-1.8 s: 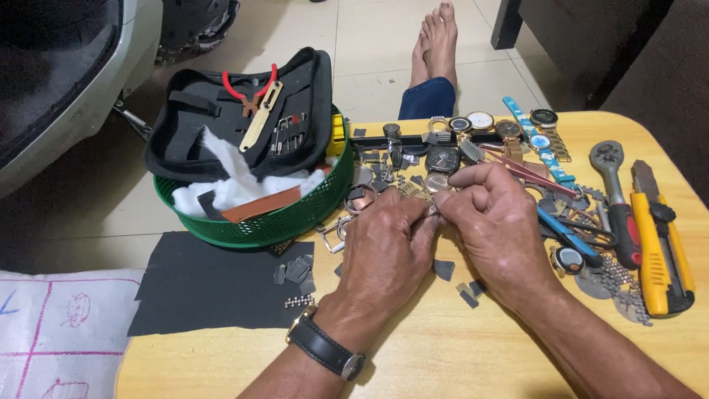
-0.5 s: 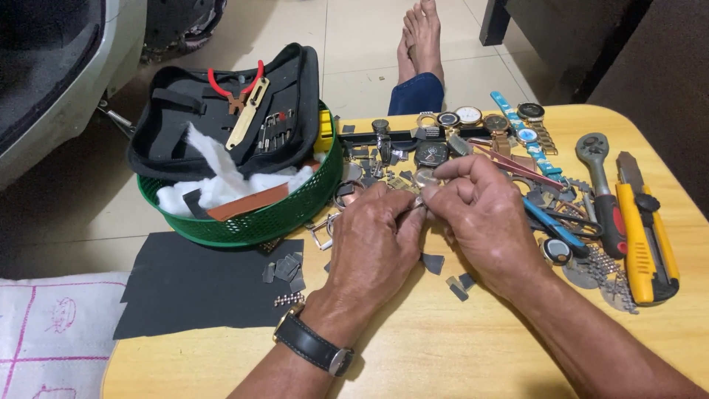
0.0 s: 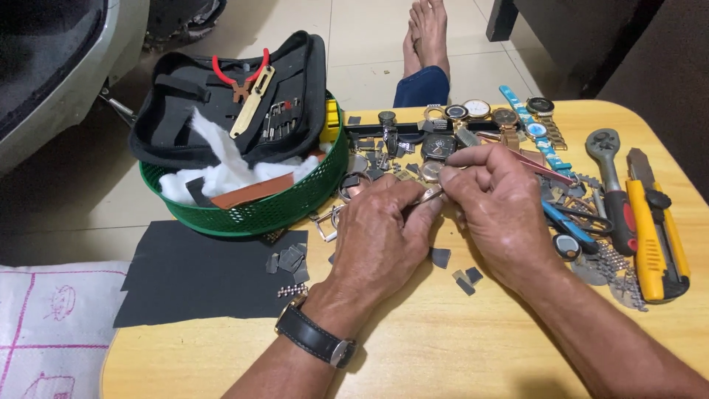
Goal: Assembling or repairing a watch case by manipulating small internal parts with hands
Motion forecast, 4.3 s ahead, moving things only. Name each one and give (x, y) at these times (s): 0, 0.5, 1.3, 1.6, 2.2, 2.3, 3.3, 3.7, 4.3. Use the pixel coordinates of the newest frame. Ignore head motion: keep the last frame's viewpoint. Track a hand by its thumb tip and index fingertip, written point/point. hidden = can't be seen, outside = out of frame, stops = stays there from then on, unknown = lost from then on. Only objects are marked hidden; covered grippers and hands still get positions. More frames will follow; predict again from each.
left hand: (436, 205)/(431, 216) (436, 200)/(433, 208) (430, 205)/(425, 214) (430, 203)/(424, 214) (425, 204)/(424, 211) (416, 204)/(420, 200) (428, 204)/(427, 204) (427, 206)/(426, 211) (422, 210)/(420, 222)
right hand: (447, 177)/(448, 162) (448, 176)/(453, 158) (436, 181)/(437, 161) (438, 178)/(439, 162) (440, 182)/(434, 168) (433, 189)/(423, 173) (439, 184)/(439, 162) (435, 187)/(436, 167) (436, 191)/(438, 169)

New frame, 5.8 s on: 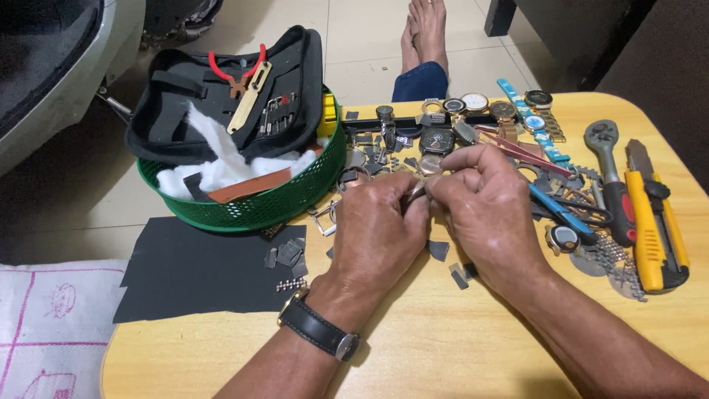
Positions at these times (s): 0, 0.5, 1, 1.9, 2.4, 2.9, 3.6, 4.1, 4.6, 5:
metal watch case ring: (415, 192) (424, 190) (425, 195) (425, 170) (420, 174) (427, 187) (426, 168) (426, 169) (433, 166) (439, 165)
left hand: (418, 201)/(424, 207) (425, 205)/(435, 197) (425, 204)/(425, 208) (419, 176)/(419, 154) (409, 172)/(415, 155) (417, 173)/(416, 145) (429, 183)/(437, 164) (429, 180)/(437, 163) (430, 180)/(439, 159) (436, 182)/(445, 164)
right hand: (435, 187)/(439, 164) (436, 186)/(443, 165) (437, 181)/(443, 163) (447, 163)/(443, 169) (443, 169)/(433, 169) (447, 172)/(432, 173) (452, 160)/(444, 177) (445, 168)/(434, 183) (453, 158)/(440, 171) (457, 151)/(445, 170)

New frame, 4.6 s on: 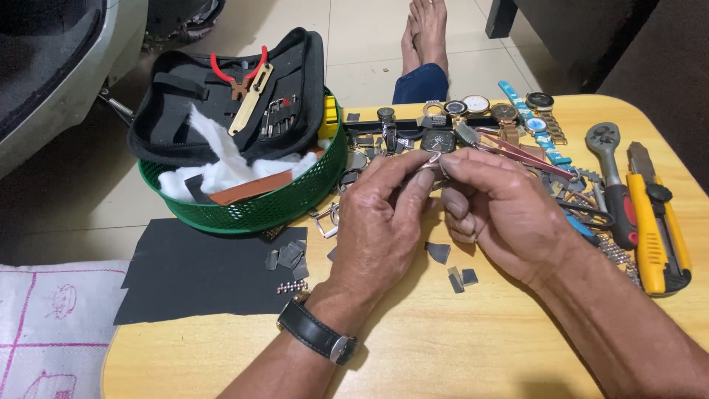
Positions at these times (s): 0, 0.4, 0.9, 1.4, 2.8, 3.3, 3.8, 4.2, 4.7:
left hand: (429, 180)/(439, 160) (436, 183)/(444, 164) (429, 186)/(429, 183) (435, 190)/(442, 173) (433, 185)/(411, 149) (432, 179)/(435, 183) (432, 181)/(439, 181) (430, 186)/(434, 173) (431, 191)/(432, 183)
right hand: (453, 159)/(440, 171) (457, 152)/(445, 171) (446, 169)/(420, 160) (460, 159)/(437, 148) (455, 156)/(442, 172) (460, 153)/(440, 168) (458, 148)/(442, 165) (450, 160)/(441, 174) (446, 160)/(440, 181)

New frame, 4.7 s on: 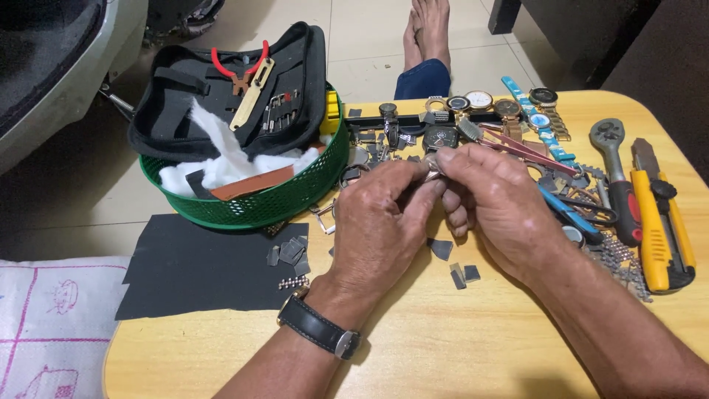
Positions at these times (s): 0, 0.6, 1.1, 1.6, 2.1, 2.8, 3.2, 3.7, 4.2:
left hand: (434, 187)/(435, 179) (437, 188)/(445, 170) (437, 187)/(441, 168) (436, 179)/(433, 177) (436, 181)/(428, 194) (427, 186)/(423, 194) (432, 187)/(429, 181) (424, 188)/(427, 179) (425, 190)/(428, 190)
right hand: (449, 157)/(442, 177) (449, 154)/(440, 175) (452, 155)/(442, 175) (463, 148)/(449, 167) (458, 153)/(444, 169) (454, 165)/(451, 164) (452, 171)/(454, 163) (452, 175)/(442, 164) (450, 180)/(436, 166)

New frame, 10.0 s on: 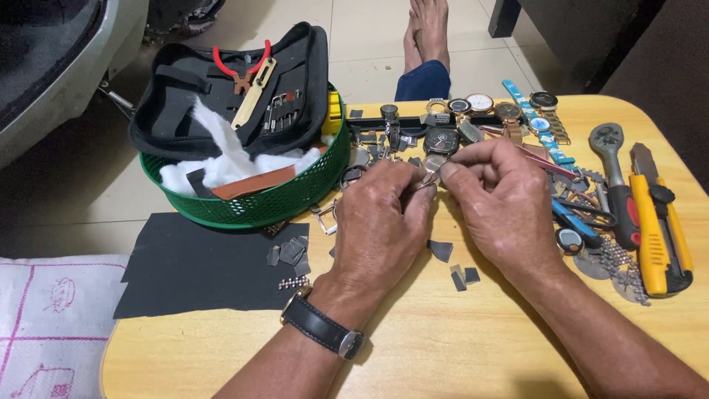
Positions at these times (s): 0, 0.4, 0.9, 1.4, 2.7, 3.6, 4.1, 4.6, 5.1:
left hand: (428, 191)/(425, 190) (426, 191)/(424, 192) (427, 192)/(425, 193) (426, 193)/(424, 193) (430, 191)/(427, 194) (439, 197)/(437, 202) (434, 193)/(435, 198) (435, 194)/(434, 197) (432, 191)/(431, 193)

